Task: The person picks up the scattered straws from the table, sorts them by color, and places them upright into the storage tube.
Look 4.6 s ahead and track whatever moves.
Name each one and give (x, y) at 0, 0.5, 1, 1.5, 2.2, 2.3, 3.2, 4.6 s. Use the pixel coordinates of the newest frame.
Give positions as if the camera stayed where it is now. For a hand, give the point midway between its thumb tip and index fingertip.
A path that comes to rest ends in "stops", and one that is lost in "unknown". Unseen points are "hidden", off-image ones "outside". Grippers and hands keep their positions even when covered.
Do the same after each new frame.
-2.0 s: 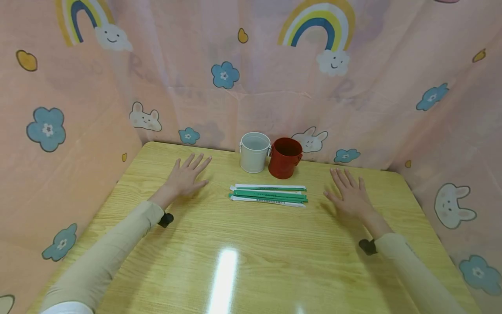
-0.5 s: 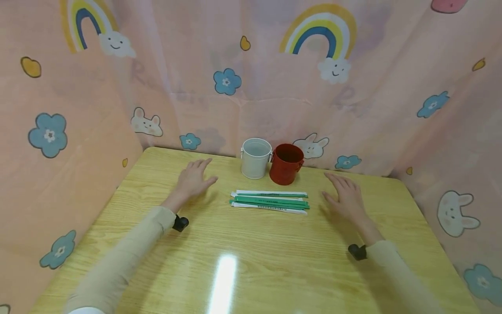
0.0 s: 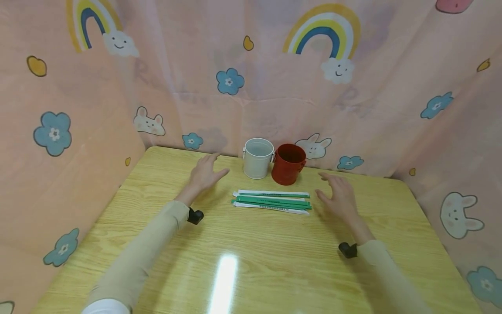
left hand: (232, 160) (239, 158) (245, 157) (249, 153) (257, 155) stops
right hand: (324, 181) (314, 182) (302, 186) (293, 193) (283, 202) (283, 202) (280, 209) (290, 205)

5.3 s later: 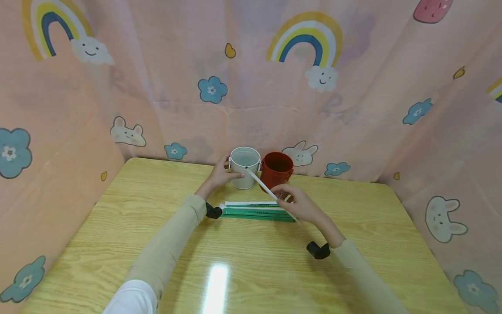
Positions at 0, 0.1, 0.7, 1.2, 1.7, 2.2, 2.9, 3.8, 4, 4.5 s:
white paper-wrapped straw: (271, 194) (273, 190) (270, 172) (266, 158) (269, 142) (274, 134) (266, 145) (259, 158) (261, 157) (262, 154)
right hand: (280, 196) (280, 193) (278, 173) (273, 160) (276, 146) (277, 138) (271, 147) (277, 147) (284, 147) (279, 160)

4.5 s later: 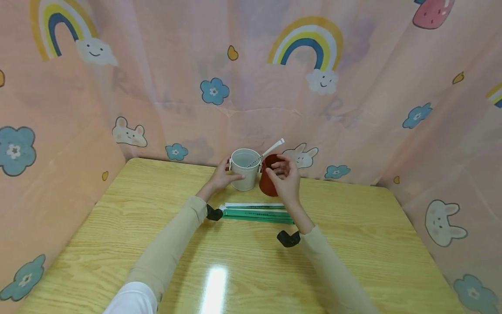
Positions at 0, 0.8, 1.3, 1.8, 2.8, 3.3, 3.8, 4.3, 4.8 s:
right hand: (280, 162) (269, 185) (266, 193) (265, 200) (265, 204) (265, 204) (265, 205) (267, 201) (269, 199)

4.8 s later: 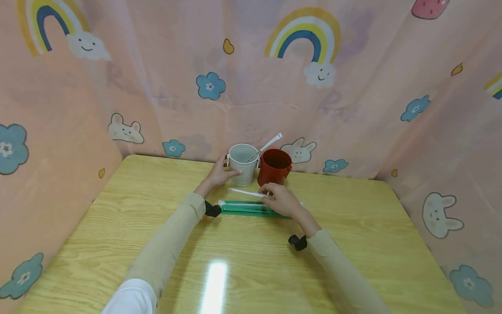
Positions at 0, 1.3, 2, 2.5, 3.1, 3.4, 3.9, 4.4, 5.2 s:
white paper-wrapped straw: (267, 196) (265, 158) (275, 143) (272, 144) (267, 147) (265, 146) (261, 148) stops
right hand: (267, 195) (270, 155) (282, 141) (279, 143) (275, 146) (273, 147) (269, 151) (268, 155) (266, 171)

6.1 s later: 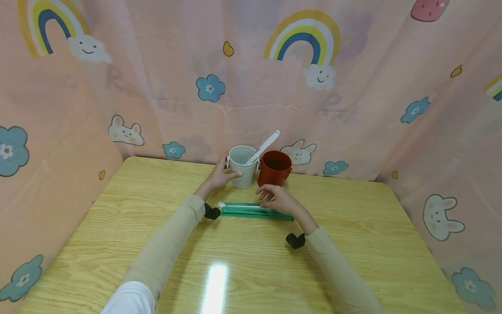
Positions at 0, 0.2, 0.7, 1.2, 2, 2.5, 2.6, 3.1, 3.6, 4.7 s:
white paper-wrapped straw: (255, 207) (255, 207) (255, 207) (255, 207) (256, 207) (260, 203) (261, 202) (266, 194) (270, 179) (277, 147)
right hand: (266, 199) (267, 201) (267, 203) (266, 205) (266, 205) (270, 203) (272, 202) (277, 195) (278, 182) (282, 153)

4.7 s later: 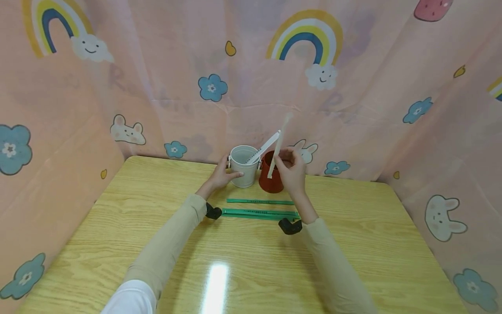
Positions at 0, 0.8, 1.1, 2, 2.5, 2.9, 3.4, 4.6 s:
white paper-wrapped straw: (278, 147) (274, 140) (269, 141) (262, 149) stops
left hand: (246, 163) (246, 162) (246, 162) (245, 162) (240, 167) (242, 176) (254, 190) (261, 210)
right hand: (283, 153) (277, 146) (270, 148) (274, 157) (288, 158) (294, 159) (290, 160) (287, 165)

